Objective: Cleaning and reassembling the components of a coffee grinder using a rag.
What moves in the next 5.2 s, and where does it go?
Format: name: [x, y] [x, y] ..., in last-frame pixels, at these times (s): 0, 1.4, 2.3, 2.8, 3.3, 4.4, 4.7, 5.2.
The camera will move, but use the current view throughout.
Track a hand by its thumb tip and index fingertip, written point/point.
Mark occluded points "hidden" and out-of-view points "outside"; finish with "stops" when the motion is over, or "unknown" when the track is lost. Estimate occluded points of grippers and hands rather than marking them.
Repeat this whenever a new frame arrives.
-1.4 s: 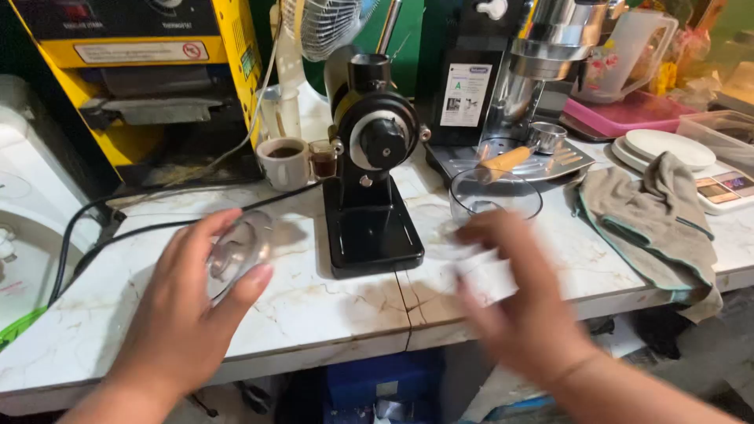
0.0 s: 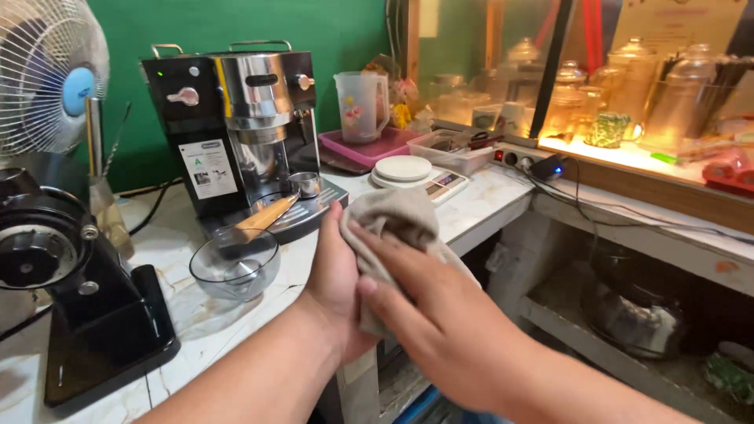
clear round plastic lid: hidden [386, 232] [380, 215] [377, 207] hidden hidden hidden [322, 219]
beige rag with teal edging: [398, 241] [412, 307] [407, 274] [381, 301] [415, 288] [367, 293] [370, 295] [350, 300]
left hand: [340, 196]/[425, 202] [380, 212]/[395, 207] [360, 190]/[423, 209] [363, 178]/[390, 189] [374, 187]/[433, 208] [315, 202]/[383, 208] [316, 200]/[382, 209] [303, 195]/[352, 203]
right hand: [368, 289]/[350, 225] [400, 239]/[396, 241] [389, 228]/[384, 196] [396, 228]/[381, 240] [401, 193]/[392, 192] [357, 272]/[340, 215] [355, 253]/[342, 199] [343, 243]/[347, 211]

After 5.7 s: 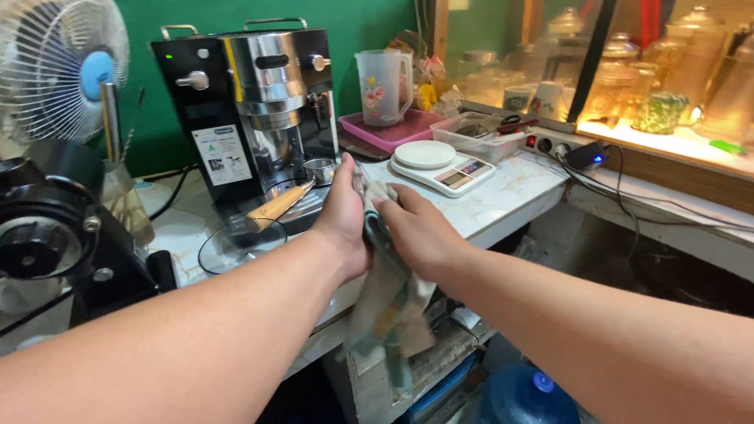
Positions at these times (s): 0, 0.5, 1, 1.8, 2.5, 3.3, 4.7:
clear round plastic lid: [372, 199] [404, 186] [412, 208] [366, 183] [366, 196] hidden hidden
beige rag with teal edging: [386, 283] [425, 288] [485, 315] [476, 284] [406, 240] [363, 202] [451, 271]
left hand: [350, 152]/[399, 170] [375, 164]/[392, 169] [396, 198]/[402, 205] [352, 171]/[351, 170] [323, 150]/[410, 159] [316, 155]/[388, 165] [375, 170]/[454, 179]
right hand: [377, 201]/[378, 187] [421, 183]/[409, 184] [429, 194]/[420, 216] [456, 165]/[444, 184] [381, 191]/[384, 145] [336, 221]/[328, 167] [435, 212]/[429, 176]

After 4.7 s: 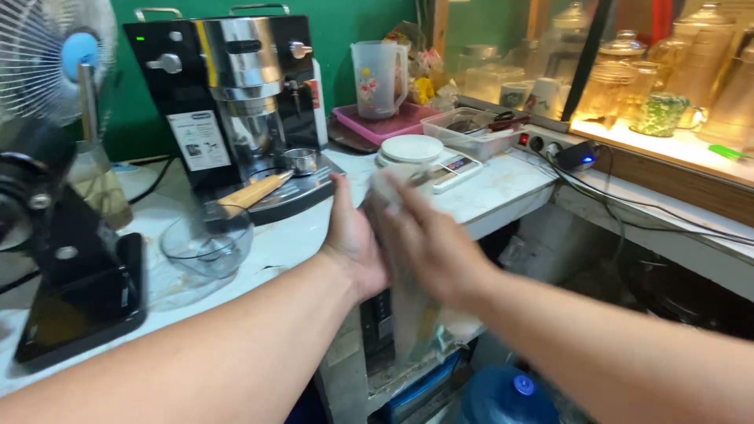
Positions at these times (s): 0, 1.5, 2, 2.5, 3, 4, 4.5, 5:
clear round plastic lid: hidden [340, 377] outside outside outside outside outside outside
beige rag with teal edging: [406, 271] outside outside outside outside outside outside [447, 422]
left hand: [332, 168]/[416, 178] [293, 316]/[378, 304] [151, 353]/[284, 333] outside/[146, 392] outside/[87, 393] outside unknown
right hand: [391, 211]/[389, 175] [369, 352]/[377, 290] [235, 415]/[262, 319] outside/[58, 409] [94, 406]/[153, 380] [361, 364]/[296, 351] [423, 375]/[377, 367] [482, 355]/[429, 349]

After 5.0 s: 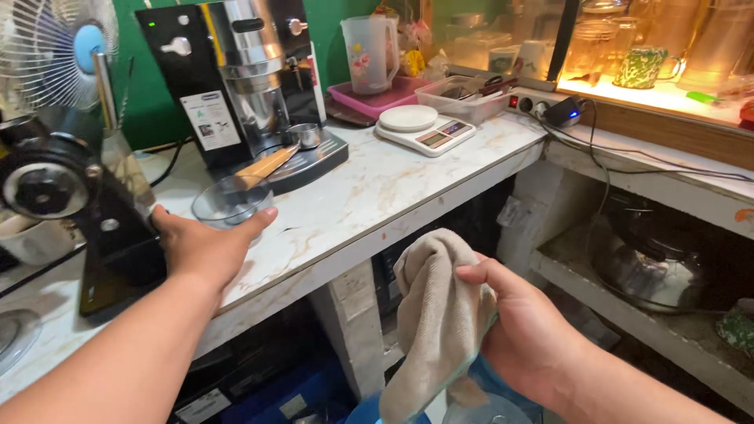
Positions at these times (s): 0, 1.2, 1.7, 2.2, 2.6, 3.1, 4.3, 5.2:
beige rag with teal edging: [438, 318] [366, 326] outside outside outside outside outside outside
clear bowl-shaped grinder hopper: [232, 206] [306, 304] outside outside outside outside outside outside
left hand: [267, 215]/[155, 208] [287, 265]/[337, 259] outside outside outside unknown
right hand: [464, 264]/[423, 268] [348, 252]/[344, 205] [235, 350]/[188, 390] outside outside outside outside unknown

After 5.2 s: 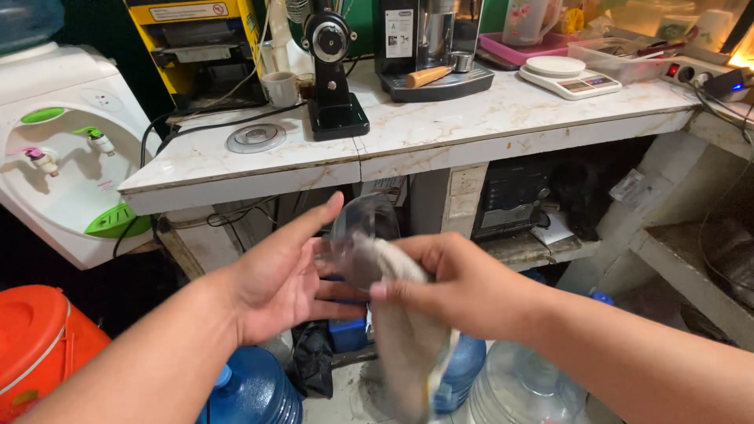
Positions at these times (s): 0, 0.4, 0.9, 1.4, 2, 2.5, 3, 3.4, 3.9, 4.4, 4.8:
beige rag with teal edging: [410, 330] [373, 341] [374, 323] [416, 290] [418, 272] [433, 298] [423, 315] [436, 275] [444, 264] [446, 334] [451, 313]
clear bowl-shaped grinder hopper: [363, 236] [368, 235] [350, 210] [380, 208] [401, 190] [403, 195] [391, 175] [402, 166] [404, 176] [383, 214] [398, 195]
left hand: [330, 195]/[372, 249] [342, 197]/[391, 241] [311, 171]/[359, 182] [340, 193]/[393, 218] [353, 171]/[410, 192] [354, 176]/[419, 186] [336, 149]/[395, 175] [350, 143]/[415, 169] [349, 174]/[418, 174] [333, 192]/[392, 207] [344, 170]/[418, 191]
right hand: [374, 297]/[360, 282] [382, 323]/[366, 300] [362, 297]/[352, 289] [400, 263]/[364, 252] [406, 251]/[377, 237] [419, 264]/[398, 247] [395, 244]/[383, 245] [418, 221]/[386, 220] [426, 242]/[397, 240] [413, 288]/[389, 274] [417, 255]/[388, 254]

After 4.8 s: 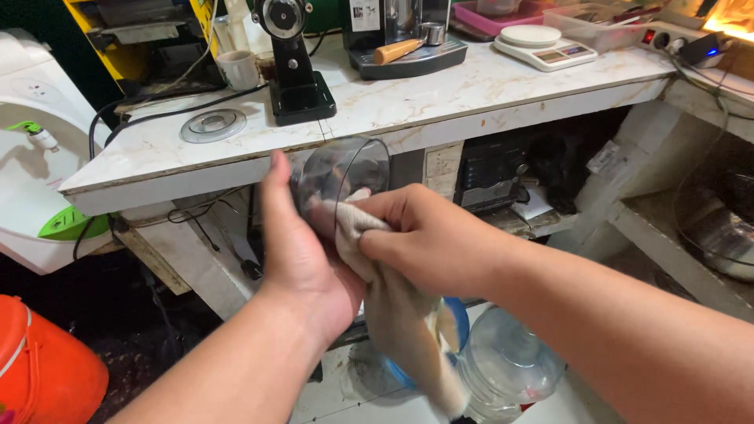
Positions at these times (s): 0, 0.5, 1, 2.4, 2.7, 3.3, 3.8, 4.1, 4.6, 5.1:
beige rag with teal edging: [401, 309] [367, 258] [393, 212] [339, 201] [352, 209] [378, 162] [376, 113] [378, 130] [383, 136] [383, 136]
clear bowl-shaped grinder hopper: [342, 184] [337, 138] [292, 125] [115, 146] [123, 135] stops
left hand: [277, 160]/[366, 178] [295, 124]/[356, 143] [241, 96]/[280, 135] [61, 128]/[120, 186] [63, 123]/[113, 183] unknown
right hand: [362, 249]/[333, 249] [357, 197]/[339, 204] [381, 152]/[360, 160] [324, 132]/[313, 133] [334, 143]/[321, 147] [376, 99]/[363, 99] [365, 34]/[358, 21] [359, 54]/[361, 37] [304, 51]/[295, 51] [269, 77]/[269, 64]

